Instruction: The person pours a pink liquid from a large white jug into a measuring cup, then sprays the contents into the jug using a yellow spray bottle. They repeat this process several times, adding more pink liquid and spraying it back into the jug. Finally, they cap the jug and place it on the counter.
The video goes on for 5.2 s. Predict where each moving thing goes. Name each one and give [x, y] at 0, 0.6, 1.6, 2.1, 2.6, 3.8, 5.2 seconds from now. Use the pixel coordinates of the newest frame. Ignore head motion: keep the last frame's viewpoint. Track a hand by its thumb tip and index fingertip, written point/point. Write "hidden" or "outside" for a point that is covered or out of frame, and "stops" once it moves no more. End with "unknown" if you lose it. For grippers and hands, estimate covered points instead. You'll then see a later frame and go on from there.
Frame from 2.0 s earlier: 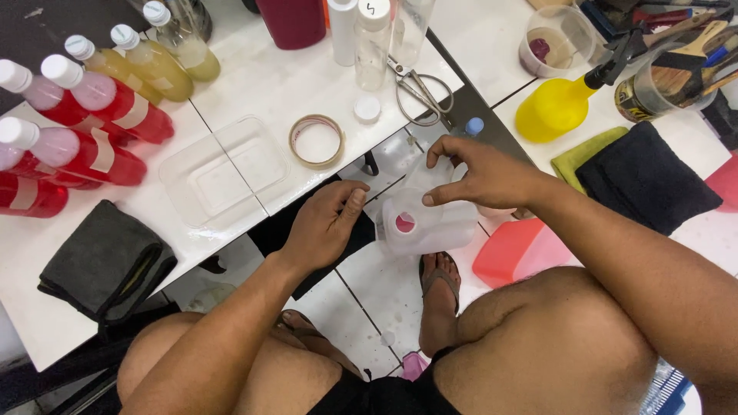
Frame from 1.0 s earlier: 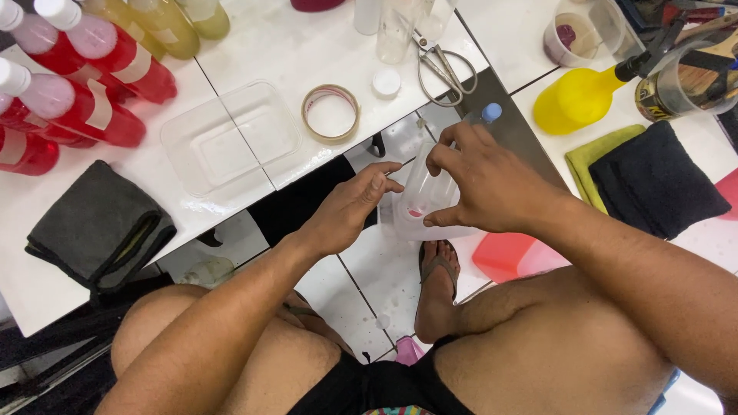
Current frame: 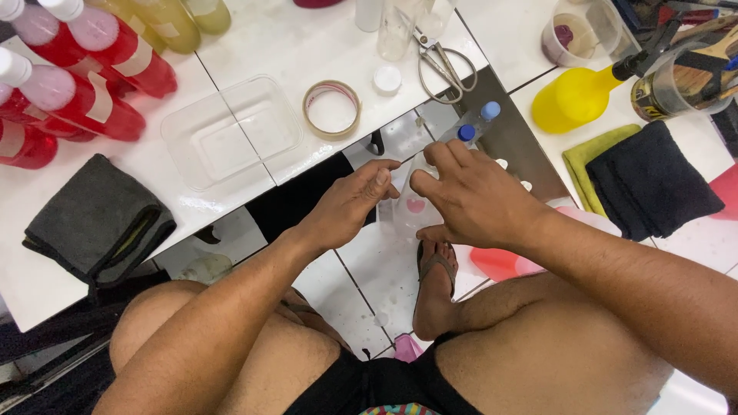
clear plastic measuring cup: [417, 196] [417, 197] [444, 176] [416, 150] [424, 149] [371, 189] [364, 192]
yellow spray bottle with black trigger: [579, 95] [579, 95] [579, 95] [579, 95] [571, 96] [502, 244] [479, 245]
left hand: [386, 168]/[399, 169] [385, 168]/[400, 169] [398, 216]/[402, 151] [423, 190]/[394, 132] [423, 191]/[405, 143] [376, 217]/[360, 162] [384, 218]/[356, 167]
right hand: [424, 235]/[427, 190] [422, 234]/[425, 191] [456, 166]/[444, 152] [505, 152]/[533, 167] [591, 59]/[650, 35] [445, 232]/[427, 200] [415, 232]/[407, 203]

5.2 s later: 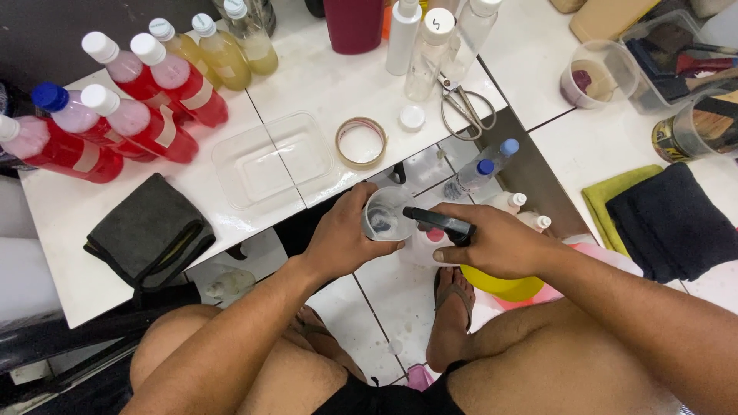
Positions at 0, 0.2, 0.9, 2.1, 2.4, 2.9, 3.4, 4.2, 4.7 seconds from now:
clear plastic measuring cup: [389, 216] [389, 212] [339, 196] [323, 164] stops
yellow spray bottle with black trigger: [496, 273] [495, 266] [497, 218] [431, 267] [434, 277] [435, 268] [446, 314] [407, 268] [415, 262]
left hand: [405, 241]/[382, 193] [406, 239]/[381, 191] [359, 222]/[329, 173] [418, 329]/[445, 225] [427, 336]/[434, 211] [441, 320]/[428, 197] [439, 371]/[461, 292] [414, 315]/[413, 243] [433, 304]/[424, 230]
right hand: [434, 256]/[428, 229] [429, 247]/[439, 234] [456, 184]/[451, 159] [429, 262]/[415, 244] [408, 261]/[432, 260] [397, 230]/[415, 242] [416, 260]/[420, 235] [331, 201]/[355, 213] [313, 179]/[340, 199]

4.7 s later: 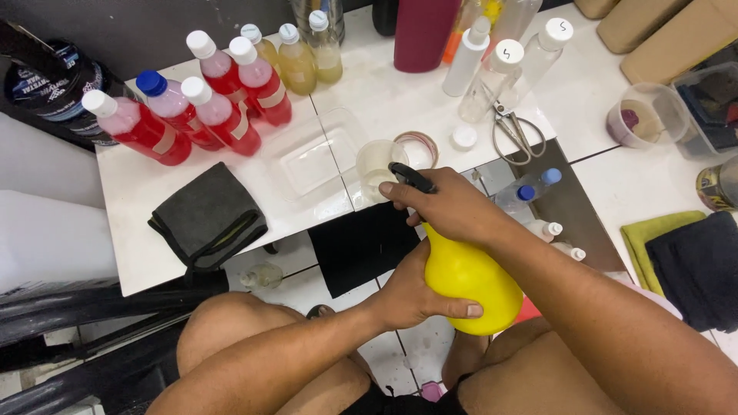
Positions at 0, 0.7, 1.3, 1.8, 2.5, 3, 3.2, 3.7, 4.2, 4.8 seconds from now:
clear plastic measuring cup: [379, 168] [379, 168] [379, 168] [379, 168] [373, 170] [383, 183] [384, 183] [383, 190] [389, 196] [385, 200]
yellow spray bottle with black trigger: [466, 273] [473, 275] [475, 273] [474, 272] [478, 262] [491, 268] [489, 274] [503, 282] [503, 274] [495, 271]
left hand: [485, 315]/[475, 244] [490, 318]/[477, 248] [494, 315]/[485, 245] [494, 313]/[486, 249] [393, 203]/[338, 161] [402, 204]/[377, 159] [404, 199]/[379, 156] [405, 210]/[375, 165] [395, 232]/[384, 164] [401, 231]/[381, 167]
right hand: [381, 184]/[397, 205] [404, 159]/[411, 215] [398, 154]/[407, 202] [397, 160]/[407, 207] [398, 151]/[407, 197] [400, 162]/[415, 209] [404, 170]/[416, 216] [406, 186]/[421, 231] [415, 175]/[430, 218] [400, 179]/[423, 222]

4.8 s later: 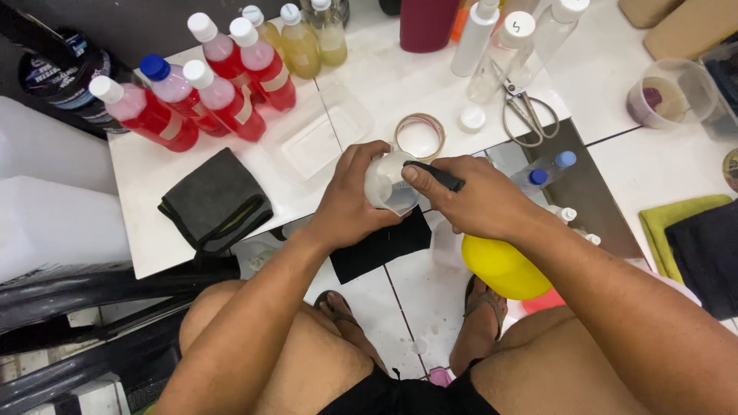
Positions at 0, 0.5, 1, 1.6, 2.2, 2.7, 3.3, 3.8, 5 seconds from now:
clear plastic measuring cup: [392, 183] [378, 184] [364, 183] [385, 189] [397, 185] [391, 183] [390, 187] [385, 176] [386, 176]
yellow spray bottle with black trigger: [500, 255] [493, 256] [479, 251] [500, 252] [513, 252] [510, 256] [510, 258] [511, 261] [500, 257]
left hand: [406, 214]/[387, 149] [380, 211]/[368, 156] [378, 205]/[318, 133] [382, 226]/[360, 166] [394, 221]/[390, 157] [397, 214]/[387, 151] [395, 213]/[383, 156] [393, 199]/[368, 147] [402, 204]/[370, 149]
right hand: [404, 159]/[429, 204] [394, 162]/[416, 202] [379, 161]/[402, 200] [401, 163]/[420, 192] [413, 164]/[431, 195] [408, 165]/[424, 185] [407, 168]/[422, 178] [406, 175]/[422, 180] [404, 168]/[422, 136]

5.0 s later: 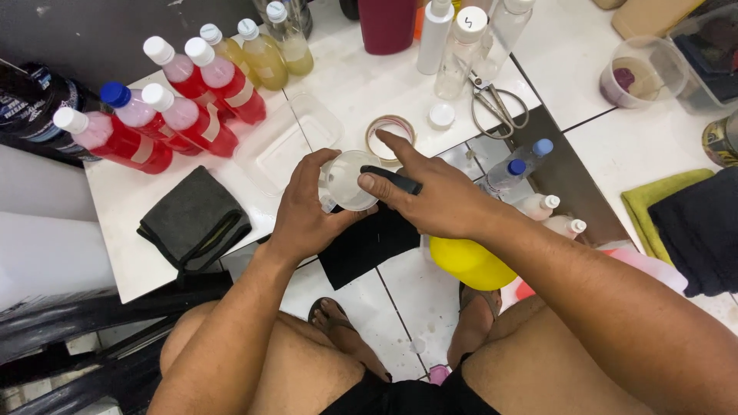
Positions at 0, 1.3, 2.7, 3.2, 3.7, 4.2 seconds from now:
clear plastic measuring cup: [351, 181] [350, 181] [318, 146] outside outside outside
yellow spray bottle with black trigger: [468, 252] [467, 251] [459, 229] [513, 189] [449, 144] [451, 112]
left hand: [373, 207]/[337, 156] [373, 208]/[336, 154] [345, 176]/[305, 122] outside outside outside
right hand: [360, 173]/[384, 138] [366, 160]/[379, 121] [421, 125]/[408, 77] [512, 93]/[476, 41] [457, 52]/[426, 38] [435, 63]/[415, 44]

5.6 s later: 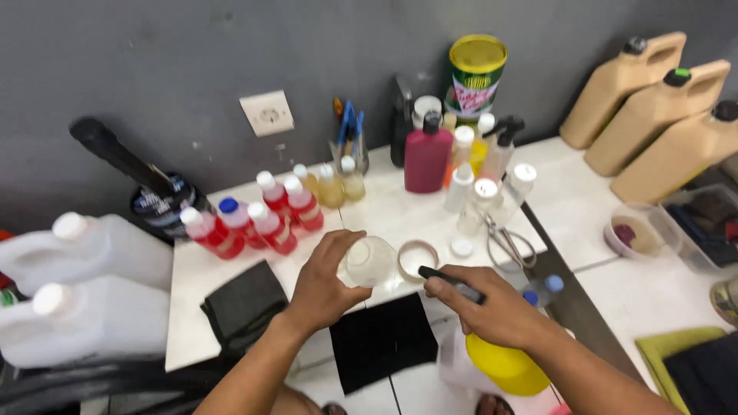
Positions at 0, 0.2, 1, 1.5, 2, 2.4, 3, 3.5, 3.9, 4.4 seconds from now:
clear plastic measuring cup: [369, 262] [380, 293] [393, 295] [392, 295] [387, 292] stops
yellow spray bottle with black trigger: [500, 352] [499, 370] [481, 374] [482, 377] [481, 379] [481, 374] [476, 372] [477, 374] [475, 372] [471, 370]
left hand: [365, 290]/[364, 237] [375, 313]/[375, 266] [391, 312]/[389, 271] [394, 310]/[386, 269] [393, 301]/[386, 268] [398, 309]/[387, 271] [397, 313]/[385, 267] [397, 315]/[382, 267] [392, 311]/[381, 266] [390, 308]/[381, 265]
right hand: [428, 279]/[428, 299] [416, 293]/[428, 304] [399, 288]/[422, 323] [403, 281]/[420, 316] [396, 290]/[417, 329] [401, 279]/[419, 319] [397, 283]/[415, 323] [399, 283]/[416, 325] [396, 282]/[410, 321] [397, 280]/[411, 316]

